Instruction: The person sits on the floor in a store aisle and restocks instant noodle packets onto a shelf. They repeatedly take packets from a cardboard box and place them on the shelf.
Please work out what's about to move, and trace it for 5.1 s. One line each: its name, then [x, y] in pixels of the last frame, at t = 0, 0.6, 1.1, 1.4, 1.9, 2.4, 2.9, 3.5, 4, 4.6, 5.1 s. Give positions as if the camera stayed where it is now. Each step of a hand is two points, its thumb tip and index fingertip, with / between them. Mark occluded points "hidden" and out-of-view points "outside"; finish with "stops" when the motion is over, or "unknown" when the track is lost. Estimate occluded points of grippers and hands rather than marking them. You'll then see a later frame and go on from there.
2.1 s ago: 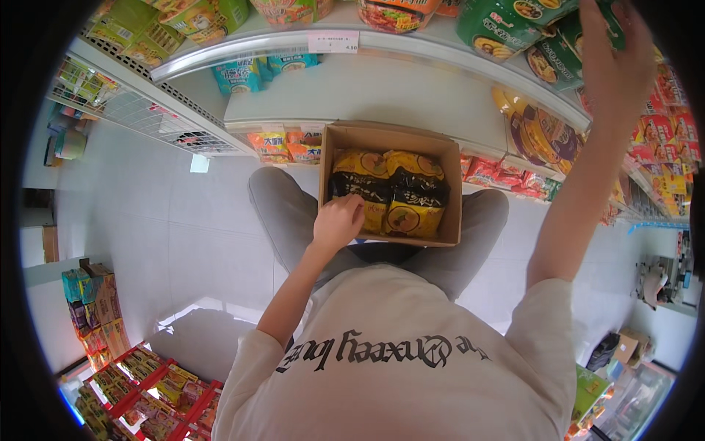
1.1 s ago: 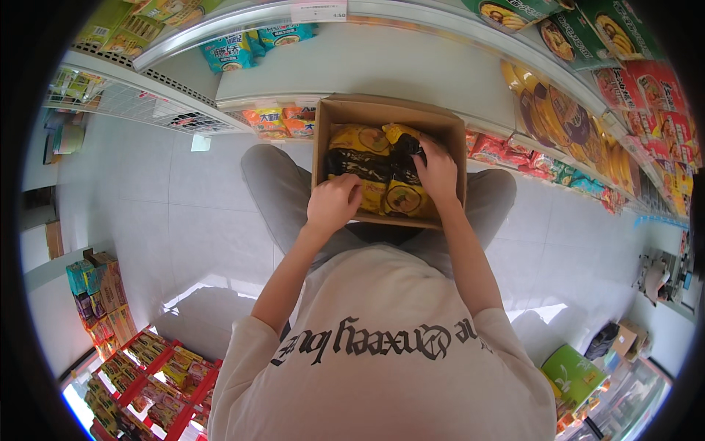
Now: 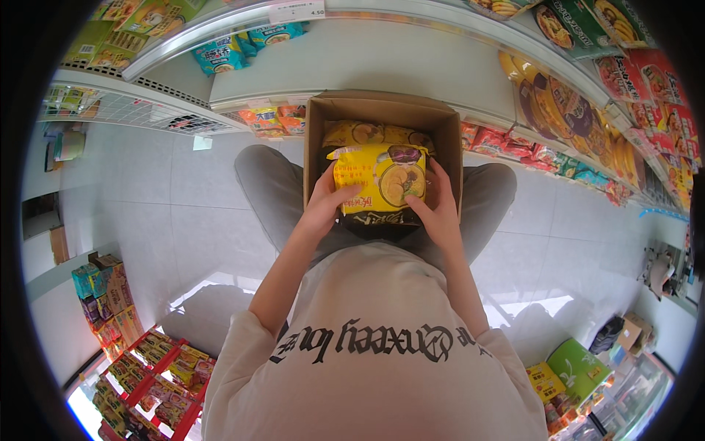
yellow and black noodle packet: [380, 182] [448, 108] [453, 45] [448, 31] [442, 23] [435, 24] stops
yellow and black noodle packet: [408, 189] [408, 189] [408, 189] [408, 189] [408, 189] [408, 189] [402, 184] [408, 187] [384, 176] [497, 99] [488, 57]
left hand: [360, 187]/[358, 160] [363, 195]/[361, 179] [361, 190]/[358, 187] [361, 189]/[359, 186] [359, 192]/[354, 192] [359, 187]/[354, 188] [359, 188]/[355, 188] [403, 207]/[396, 171] [362, 173]/[365, 169] [392, 207]/[389, 190] [392, 208]/[382, 200]
right hand: [404, 198]/[425, 164] [468, 116]/[467, 110] [456, 49]/[465, 42] [450, 38]/[463, 32] [454, 27]/[471, 28] [446, 32]/[449, 27] [400, 183]/[401, 161] [413, 193]/[417, 165] [411, 193]/[422, 163] [504, 122]/[504, 120] [487, 68]/[496, 66]

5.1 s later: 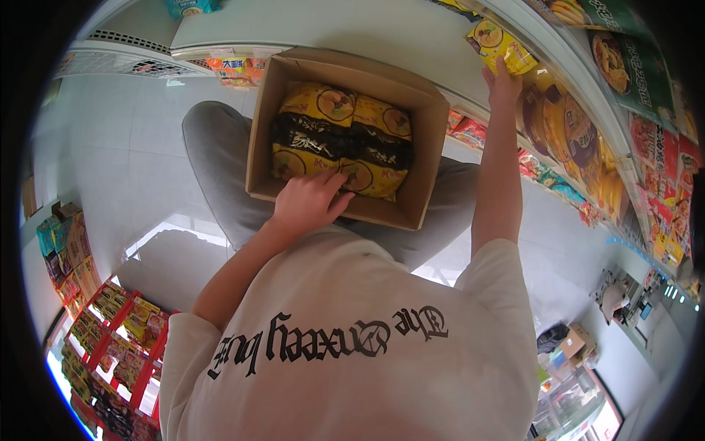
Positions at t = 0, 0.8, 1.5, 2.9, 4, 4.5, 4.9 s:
yellow and black noodle packet: [501, 47] [489, 34] [492, 34] [363, 153] [500, 40] [493, 29] [488, 25]
left hand: [348, 195]/[338, 184] [344, 196]/[338, 192] [343, 192]/[338, 189] [372, 182]/[368, 144] [339, 188]/[340, 177] [338, 187]/[335, 181] [340, 184]/[334, 181]
right hand: [496, 59]/[507, 60] [513, 44]/[517, 42] [516, 31]/[531, 30] [401, 175]/[409, 141] [510, 48]/[531, 48] [516, 37]/[534, 42] [516, 33]/[533, 32]

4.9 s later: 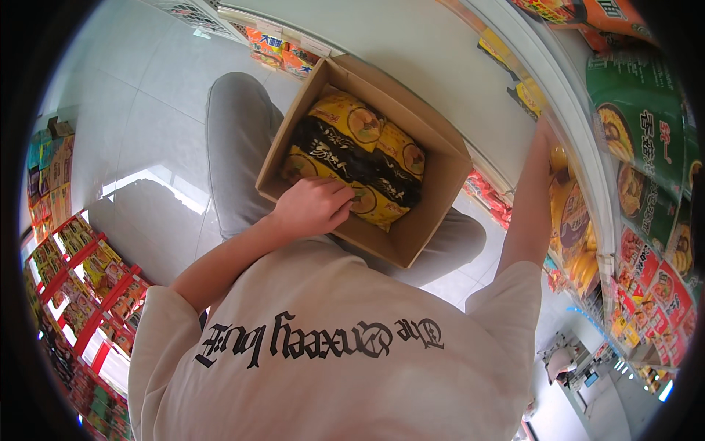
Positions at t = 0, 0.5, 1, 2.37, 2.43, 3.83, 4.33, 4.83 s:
yellow and black noodle packet: [316, 166] [316, 166] [316, 166] [336, 170] [356, 183] [359, 216] [365, 251] [431, 209]
left hand: [347, 205]/[342, 200] [346, 204]/[345, 197] [347, 200]/[340, 194] [330, 184]/[337, 184] [323, 176]/[329, 171] [358, 189]/[359, 162] [372, 258]/[386, 205] [344, 194]/[354, 160]
right hand: [548, 104]/[564, 108] [534, 109]/[544, 100] [521, 105]/[525, 96] [359, 190]/[374, 172] [372, 193]/[389, 177] [384, 214]/[419, 180] [363, 257]/[390, 215] [453, 213]/[464, 192]

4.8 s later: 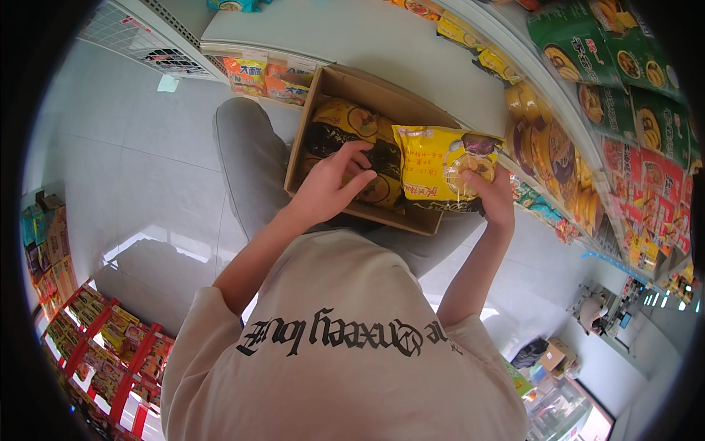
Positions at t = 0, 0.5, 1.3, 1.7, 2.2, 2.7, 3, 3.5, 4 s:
yellow and black noodle packet: [445, 168] [421, 175] [392, 143] [457, 116] [459, 41] [454, 45] [448, 39] [454, 45] [454, 45]
left hand: [368, 176]/[369, 146] [386, 183]/[381, 154] [362, 157]/[366, 141] [373, 184]/[372, 166] [367, 192]/[365, 183] [367, 192]/[363, 186] [365, 186]/[361, 182] [361, 181]/[359, 178] [358, 177]/[358, 174]
right hand: [462, 170]/[465, 153] [438, 179]/[439, 159] [425, 168]/[416, 146] [460, 140]/[473, 123] [476, 55]/[486, 42] [471, 48]/[479, 40] [452, 57]/[460, 41] [388, 95]/[385, 86] [340, 147]/[342, 119]

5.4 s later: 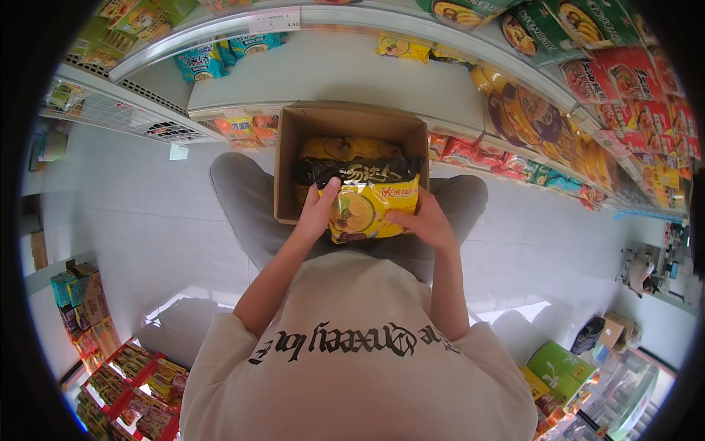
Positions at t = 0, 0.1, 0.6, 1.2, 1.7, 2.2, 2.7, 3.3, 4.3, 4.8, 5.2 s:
yellow and black noodle packet: [372, 200] [387, 192] [467, 102] [457, 77] [460, 74] [452, 69] [453, 64] stops
yellow and black noodle packet: hidden hidden [375, 159] [375, 159] [375, 159] [375, 159] [375, 159] [375, 159] [369, 158] [368, 158] [356, 147]
left hand: [335, 179]/[337, 175] [346, 187]/[346, 178] [361, 209]/[363, 204] [361, 214]/[362, 206] [361, 214]/[362, 204] [360, 214]/[362, 207] [363, 211]/[358, 208] [365, 204]/[359, 204] [333, 197]/[333, 193] stops
right hand: [387, 213]/[391, 189] [407, 201]/[410, 181] [474, 116]/[484, 109] [460, 83]/[471, 80] [467, 81]/[483, 73] [464, 70]/[484, 61] [454, 83]/[457, 71] [388, 122]/[384, 116] [368, 186]/[364, 154] [378, 170]/[378, 159] [377, 155]/[380, 152]

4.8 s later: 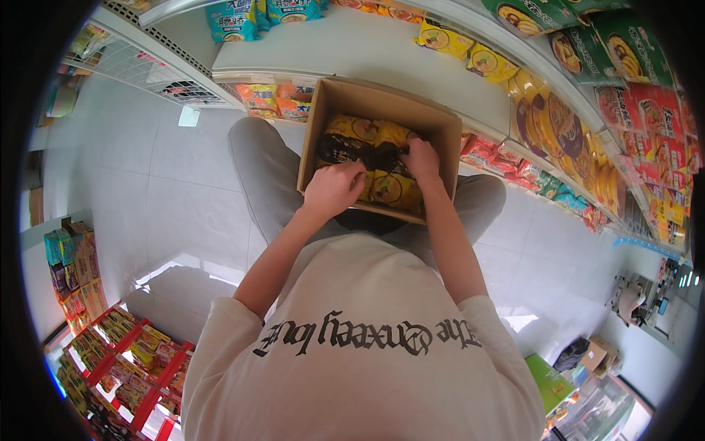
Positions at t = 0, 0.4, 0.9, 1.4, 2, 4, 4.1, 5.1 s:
yellow and black noodle packet: [393, 144] [387, 130] [369, 139] [382, 175] [380, 155] [439, 58] [436, 57] [450, 48]
left hand: [360, 177]/[361, 174] [362, 177]/[362, 169] [358, 158]/[354, 143] [350, 157]/[368, 156] [360, 161]/[358, 146] [367, 185]/[366, 179] [367, 185]/[365, 180] [365, 179]/[363, 176]
right hand: [401, 157]/[403, 147] [406, 142]/[409, 140] [383, 174]/[381, 162] [406, 177]/[407, 157] [417, 189]/[448, 151] [453, 56]/[476, 54] [452, 56]/[476, 53] [392, 179]/[396, 164]

